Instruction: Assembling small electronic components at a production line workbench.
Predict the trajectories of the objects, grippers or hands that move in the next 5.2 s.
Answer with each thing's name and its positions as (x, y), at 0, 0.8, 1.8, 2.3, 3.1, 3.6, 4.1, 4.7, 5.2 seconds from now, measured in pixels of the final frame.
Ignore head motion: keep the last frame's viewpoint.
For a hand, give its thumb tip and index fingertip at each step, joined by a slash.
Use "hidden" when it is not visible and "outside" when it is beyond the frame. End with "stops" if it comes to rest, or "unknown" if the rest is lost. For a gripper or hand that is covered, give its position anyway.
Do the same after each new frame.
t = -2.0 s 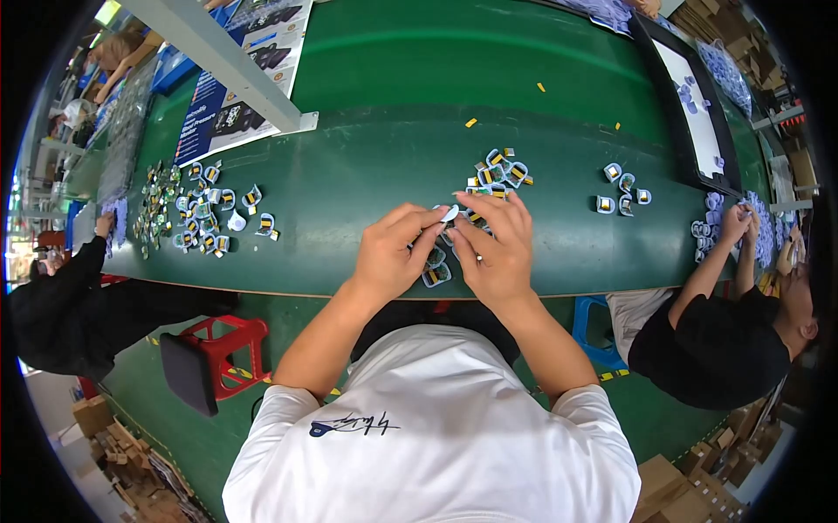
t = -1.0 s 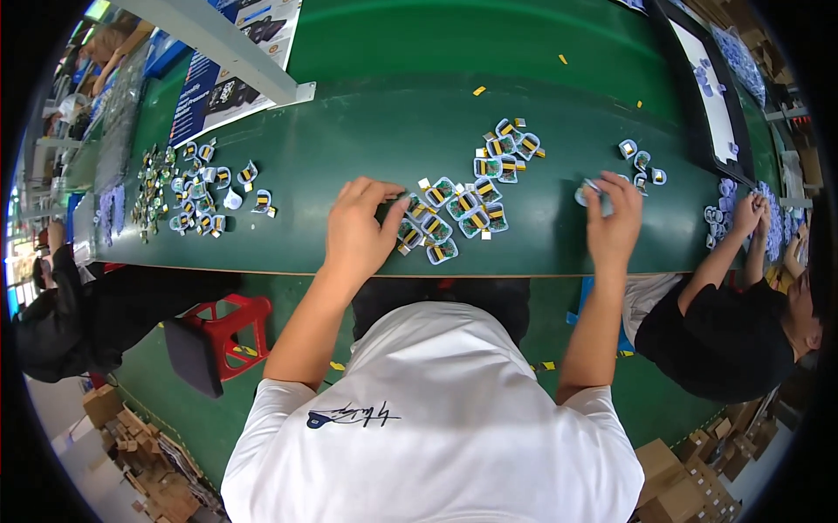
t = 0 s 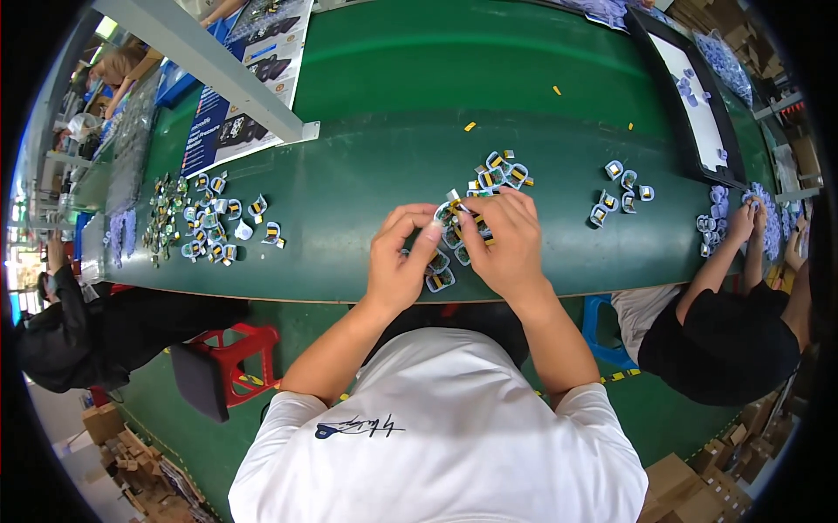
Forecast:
light blue plastic housing with circuit board: (448, 213) (455, 238) (451, 223) (446, 221) (460, 244) (462, 246) (459, 248) stops
left hand: (438, 225)/(436, 222) (433, 234)/(445, 219) (435, 230)/(442, 218) (436, 229)/(440, 227) (438, 237)/(448, 229) (440, 246)/(447, 238) stops
right hand: (463, 216)/(471, 207) (442, 271)/(442, 245) (456, 252)/(455, 233) (446, 250)/(445, 227) (468, 231)/(467, 225) (466, 236)/(463, 230) stops

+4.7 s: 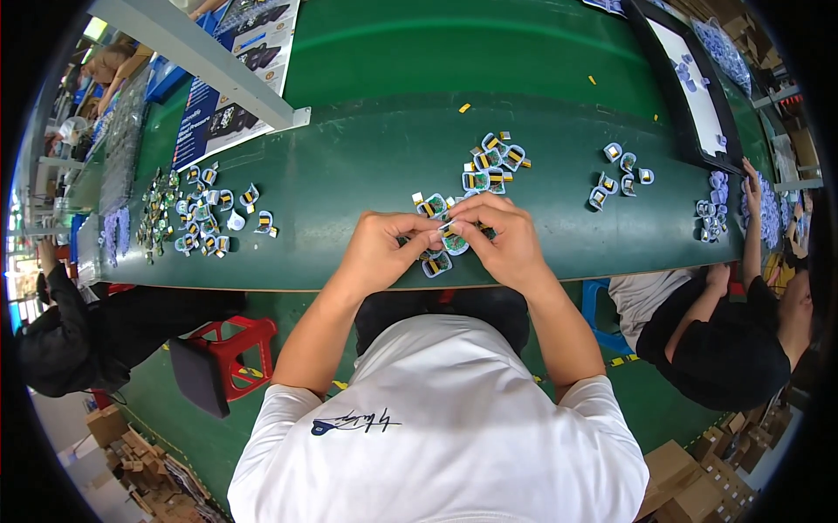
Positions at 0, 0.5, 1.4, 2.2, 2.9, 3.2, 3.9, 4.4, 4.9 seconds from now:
light blue plastic housing with circuit board: (454, 238) (455, 238) (452, 220) (401, 199) (441, 208) (430, 197) (442, 211) (442, 212) (440, 220)
small yellow backing strip: (449, 233) (452, 233) hidden hidden (534, 79) stops
left hand: (433, 233)/(440, 227) (433, 234)/(441, 227) (423, 230)/(425, 219) (384, 203)/(389, 192) (423, 210)/(427, 191) (417, 201)/(422, 185) (431, 213)/(441, 199) (433, 214)/(442, 199) (431, 223)/(441, 206)
right hand: (459, 226)/(457, 222) (461, 226)/(458, 220) (441, 235)/(438, 225) (522, 93)/(514, 72) (453, 193)/(446, 203) (452, 208)/(446, 196) (463, 217)/(464, 203) (451, 220)/(452, 215) (449, 221)/(453, 214)

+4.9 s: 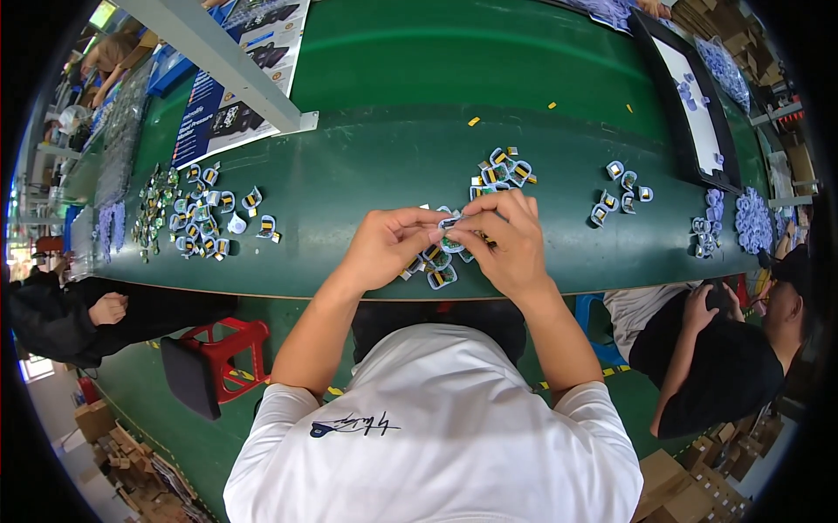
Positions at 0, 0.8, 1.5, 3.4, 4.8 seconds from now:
light blue plastic housing with circuit board: (450, 234) (453, 219) (442, 210) (590, 213) (590, 213)
light blue plastic housing with circuit board: (414, 264) hidden hidden (430, 225) (447, 232)
left hand: (437, 235)/(447, 219) (438, 234)/(448, 215) (427, 221)/(431, 204) (419, 231)/(416, 231) (433, 225)/(446, 209)
right hand: (456, 234)/(461, 227) (462, 237)/(463, 225) (439, 257)/(440, 220) (447, 238)/(446, 220) (447, 252)/(453, 219)

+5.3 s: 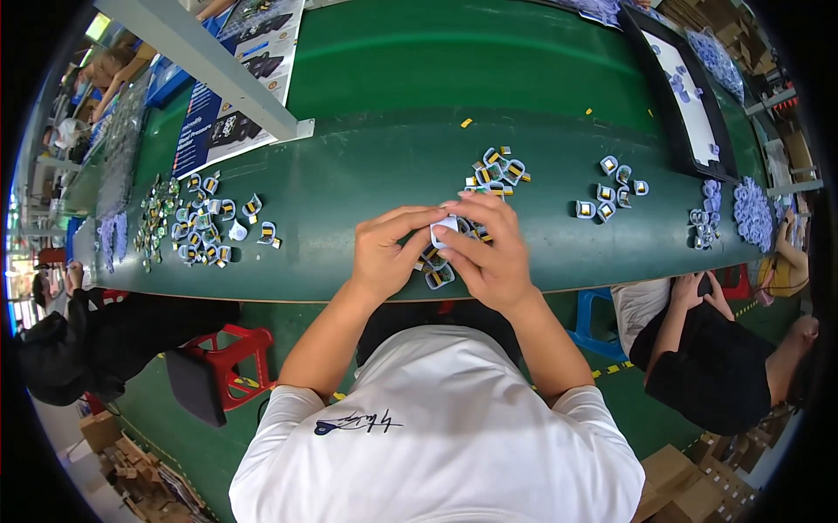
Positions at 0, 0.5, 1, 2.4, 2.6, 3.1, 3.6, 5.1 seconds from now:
light blue plastic housing with circuit board: (444, 231) (446, 233) (440, 220) (459, 245) (460, 247) (457, 246) (442, 236) (417, 209)
small yellow backing strip: hidden hidden hidden (478, 242) (481, 243) (480, 242) hidden (491, 82)
left hand: (430, 228)/(441, 213) (439, 235)/(445, 221) (436, 226)/(443, 218) (439, 241)/(445, 240) (438, 243)/(446, 240) (439, 246)/(444, 237) (431, 237)/(435, 230) (403, 213)/(406, 200)
right hand: (446, 251)/(439, 228) (456, 238)/(448, 217) (449, 242)/(443, 220) (466, 233)/(465, 229) (464, 234)/(466, 233) (461, 236)/(462, 236) (453, 238)/(450, 231) (457, 199)/(447, 195)

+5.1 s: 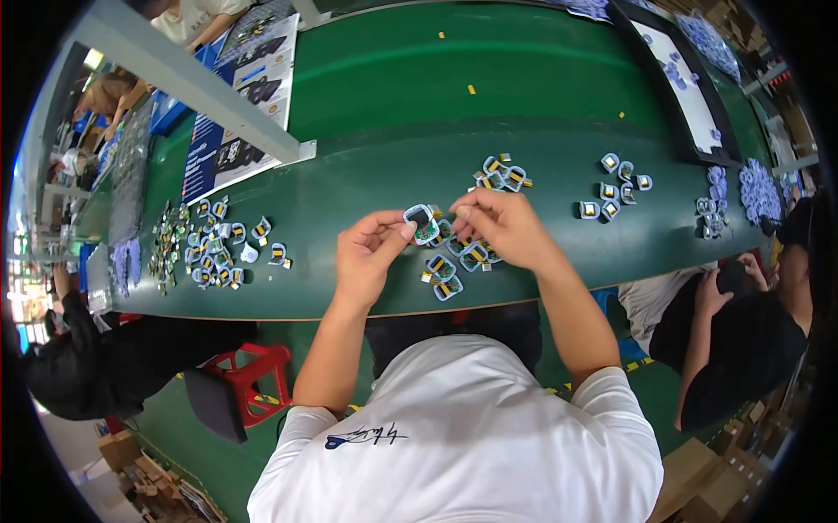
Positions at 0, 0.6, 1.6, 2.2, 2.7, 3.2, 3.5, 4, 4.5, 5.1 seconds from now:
light blue plastic housing with circuit board: (422, 224) (433, 229) (452, 248) (449, 233) (451, 229) (448, 228) (457, 232) (461, 227) (451, 222) (512, 232)
left hand: (409, 228)/(411, 215) (422, 232)/(424, 219) (444, 245)/(454, 231) (440, 239)/(445, 221) (442, 242)/(447, 223) (436, 239)/(438, 225) (441, 237)/(441, 219) (448, 238)/(451, 224) (436, 233)/(438, 221) (451, 239)/(449, 224)
right hand: (461, 210)/(451, 207) (453, 233)/(454, 226) (465, 243)/(468, 237) (464, 247)/(465, 230) (458, 250)/(458, 237) (455, 257)/(452, 238) (470, 248)/(462, 227) (468, 249)/(468, 232) (459, 256)/(455, 236) (519, 232)/(521, 217)

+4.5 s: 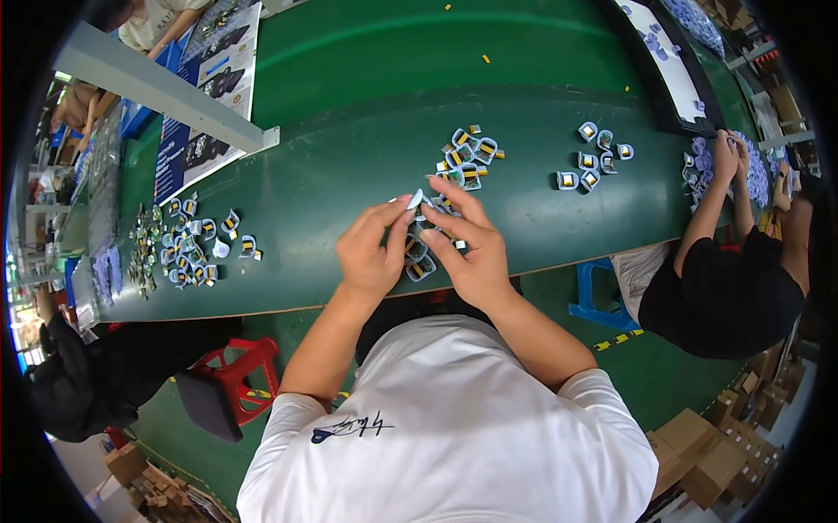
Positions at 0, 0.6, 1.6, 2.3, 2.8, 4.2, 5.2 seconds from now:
light blue plastic housing with circuit board: (415, 200) (483, 206) (558, 187) stops
light blue plastic housing with circuit board: hidden (433, 218) (413, 198) (422, 228) (429, 239) (425, 226) (443, 238)
left hand: (404, 212)/(404, 200) (420, 218)/(417, 202) (405, 201)/(401, 185) (407, 230)/(410, 217) (415, 232)/(423, 215) (424, 225)/(429, 226) (418, 234)/(430, 227)
right hand: (429, 235)/(423, 214) (492, 206)/(493, 190) (425, 220)/(429, 200) (419, 267)/(400, 247) (440, 253)/(435, 216) (427, 248)/(430, 224) (451, 229)/(450, 223)

